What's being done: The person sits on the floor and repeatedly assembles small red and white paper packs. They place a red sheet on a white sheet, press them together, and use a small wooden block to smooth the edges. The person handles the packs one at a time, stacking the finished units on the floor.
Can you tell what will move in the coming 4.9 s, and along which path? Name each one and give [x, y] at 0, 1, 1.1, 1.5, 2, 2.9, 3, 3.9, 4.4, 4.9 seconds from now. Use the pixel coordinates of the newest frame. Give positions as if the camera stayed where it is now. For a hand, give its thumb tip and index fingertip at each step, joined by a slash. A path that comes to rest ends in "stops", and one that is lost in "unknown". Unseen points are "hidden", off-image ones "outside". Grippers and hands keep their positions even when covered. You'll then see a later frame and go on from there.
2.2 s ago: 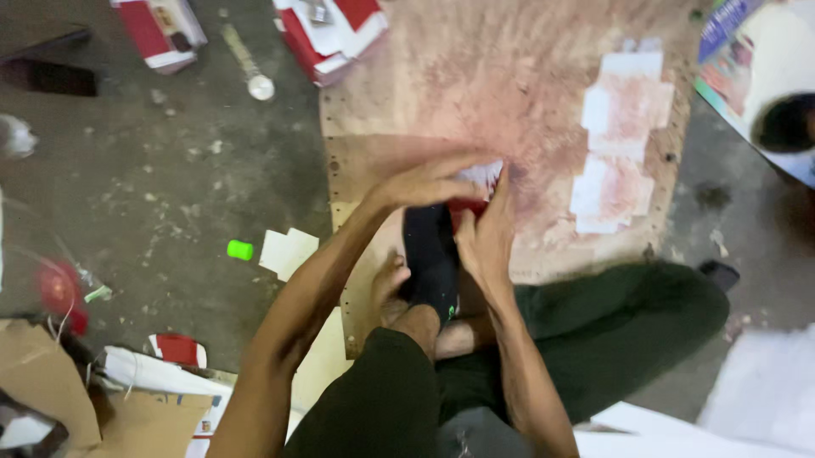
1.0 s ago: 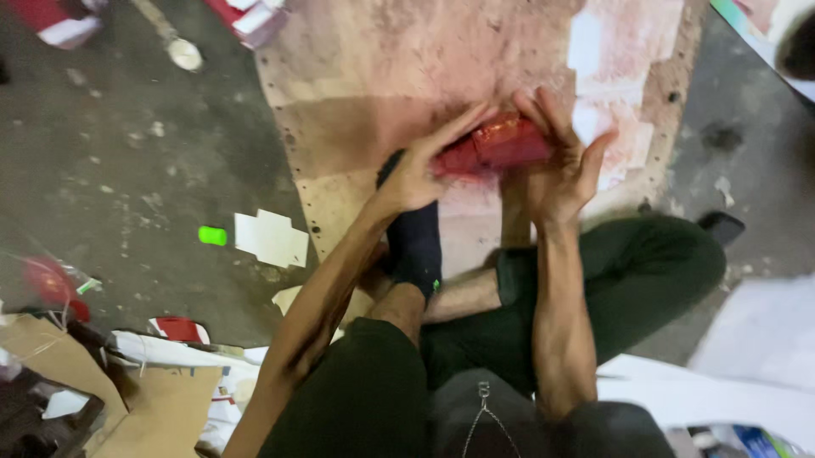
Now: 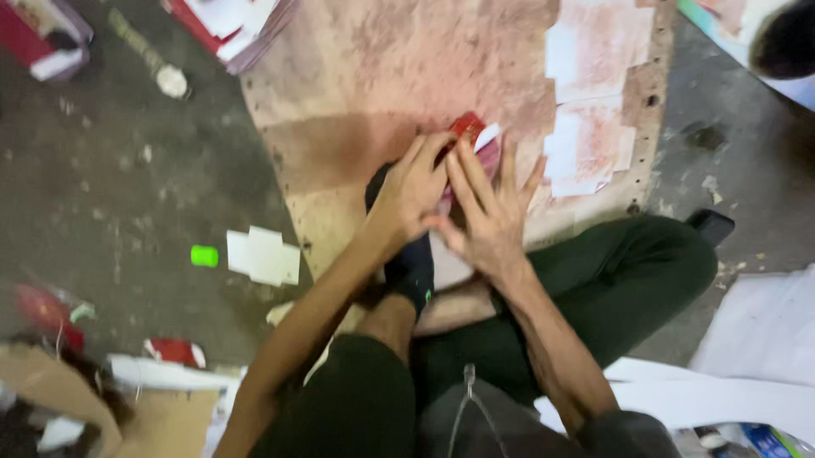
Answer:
stack of red and white paper blanks: [471, 153] [440, 124] [413, 152] [433, 131] [430, 129] [435, 174] [437, 160] [421, 174] [437, 146] [454, 168]
left hand: [448, 189]/[464, 115] [436, 179]/[408, 105] [445, 180]/[385, 96] [434, 160]/[413, 120] [427, 150]/[413, 116] [416, 162]/[420, 147] [416, 162]/[418, 148] [423, 186]/[419, 162] [423, 165]/[427, 132] [433, 168]/[439, 143]
right hand: [431, 225]/[461, 152] [528, 153]/[478, 109] [544, 157]/[515, 99] [458, 196]/[509, 108] [447, 167]/[484, 97] [445, 187]/[472, 135] [444, 193]/[473, 137] [439, 189]/[443, 156] [449, 165]/[456, 118] [450, 160]/[462, 131]

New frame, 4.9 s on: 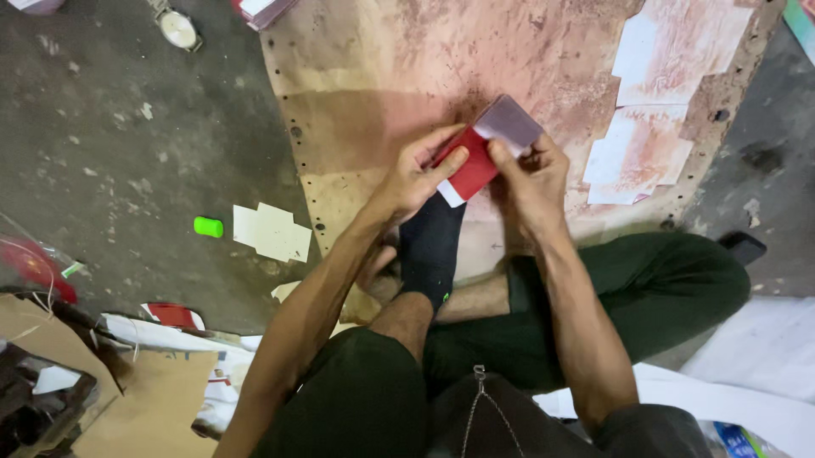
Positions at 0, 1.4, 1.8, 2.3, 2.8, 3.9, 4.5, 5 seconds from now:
stack of red and white paper blanks: [484, 149] [489, 71] [489, 65] [503, 61] [509, 93] [546, 88] [548, 96] [547, 79]
round black brush with wooden handle: outside outside outside outside outside outside outside [679, 118]
left hand: [458, 146]/[467, 116] [426, 112]/[451, 65] [429, 112]/[452, 66] [428, 110]/[459, 60] [510, 90]/[521, 60] [504, 134]/[521, 91] [501, 133]/[526, 96] [512, 111]/[525, 37]
right hand: [484, 142]/[501, 109] [513, 79]/[556, 10] [534, 56]/outside [562, 46]/outside [477, 125]/[557, 61] outside outside [610, 102]/[674, 49]

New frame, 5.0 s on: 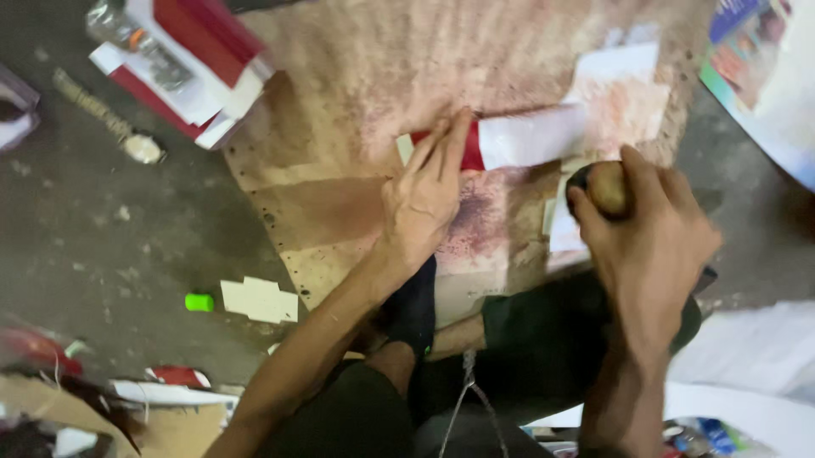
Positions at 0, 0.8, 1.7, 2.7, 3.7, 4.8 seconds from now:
stack of red and white paper blanks: [490, 142] [477, 159] [480, 167] [468, 159] [477, 149] [504, 166]
round black brush with wooden handle: [602, 191] [590, 135] [543, 148] [528, 159] [603, 154] outside
left hand: [464, 170]/[461, 111] [443, 174]/[440, 124] [470, 198]/[449, 138] [477, 189]/[446, 125] [455, 184]/[502, 151] [469, 184]/[475, 158]
right hand: [545, 168]/[594, 122] [558, 144]/[593, 105] [515, 171]/[553, 136] [513, 171]/[556, 133] [571, 152]/[636, 123] outside

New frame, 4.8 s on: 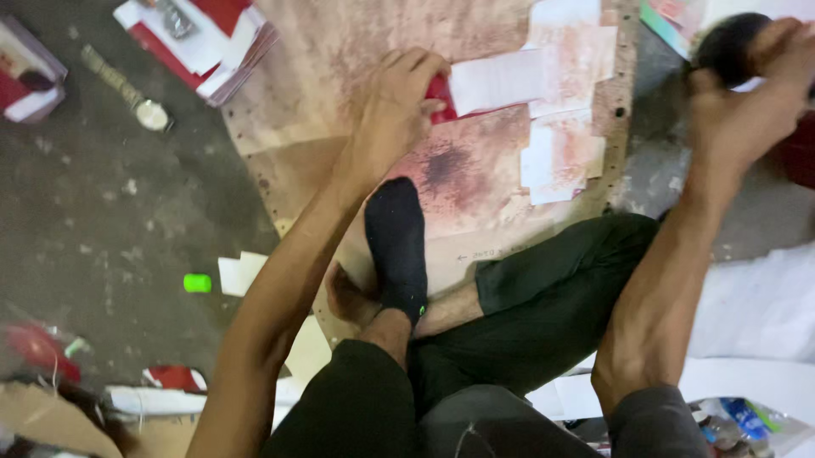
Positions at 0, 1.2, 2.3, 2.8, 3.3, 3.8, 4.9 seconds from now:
stack of red and white paper blanks: [465, 89] [474, 79] [403, 108] [424, 167] [429, 157] [411, 164] [405, 173]
round black brush with wooden handle: [749, 48] [692, 41] stops
left hand: [436, 113]/[437, 81] [436, 101]/[443, 51] [401, 146]/[382, 120] [419, 189]/[406, 155] [394, 172]/[400, 139] [373, 178]/[393, 146] [402, 204]/[393, 160]
right hand: [759, 42]/outside [528, 83]/[567, 31] [570, 134]/[625, 127] [441, 193]/[447, 181] [427, 161]/[439, 167] [491, 137]/[508, 133] [439, 137]/[444, 113]

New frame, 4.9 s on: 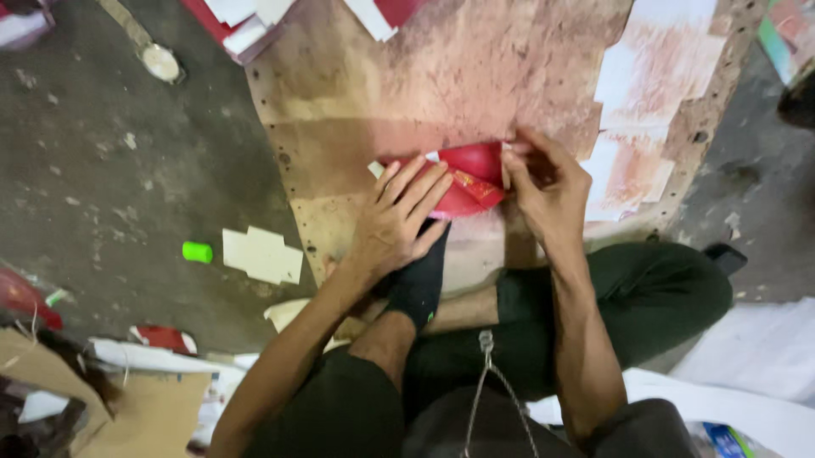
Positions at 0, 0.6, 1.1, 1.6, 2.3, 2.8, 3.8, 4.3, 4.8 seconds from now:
stack of red and white paper blanks: [456, 178] [454, 175] [453, 165] [452, 177] [446, 167] [448, 174] [443, 173] stops
left hand: [445, 211]/[447, 163] [443, 213]/[447, 166] [446, 216]/[446, 169] [448, 216]/[446, 168] [449, 215]/[445, 169] [448, 217]/[444, 170] [446, 216]/[440, 168] [449, 217]/[438, 168] [446, 218]/[429, 168]
right hand: [503, 145]/[513, 117] [489, 156]/[503, 139] [485, 159]/[502, 142] [481, 160]/[497, 142] [477, 159]/[493, 139] [484, 156]/[493, 140] [476, 156]/[489, 137] [468, 161]/[484, 141] [465, 166]/[479, 139]

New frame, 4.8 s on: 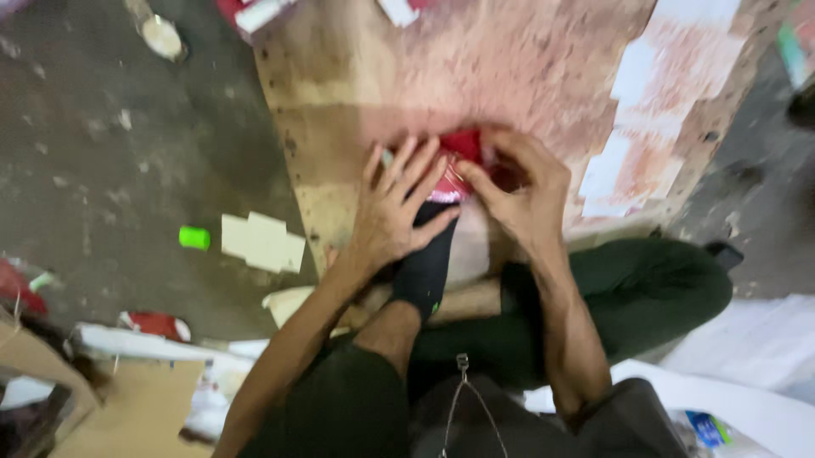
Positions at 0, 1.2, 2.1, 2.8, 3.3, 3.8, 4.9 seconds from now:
left hand: [454, 212]/[441, 159] [449, 205]/[441, 157] [438, 199]/[435, 158] stops
right hand: [478, 159]/[495, 132] [481, 145]/[491, 123] [475, 148]/[492, 125] [448, 167]/[467, 150] [466, 149]/[481, 131] [462, 158]/[486, 125] [465, 148]/[476, 130]

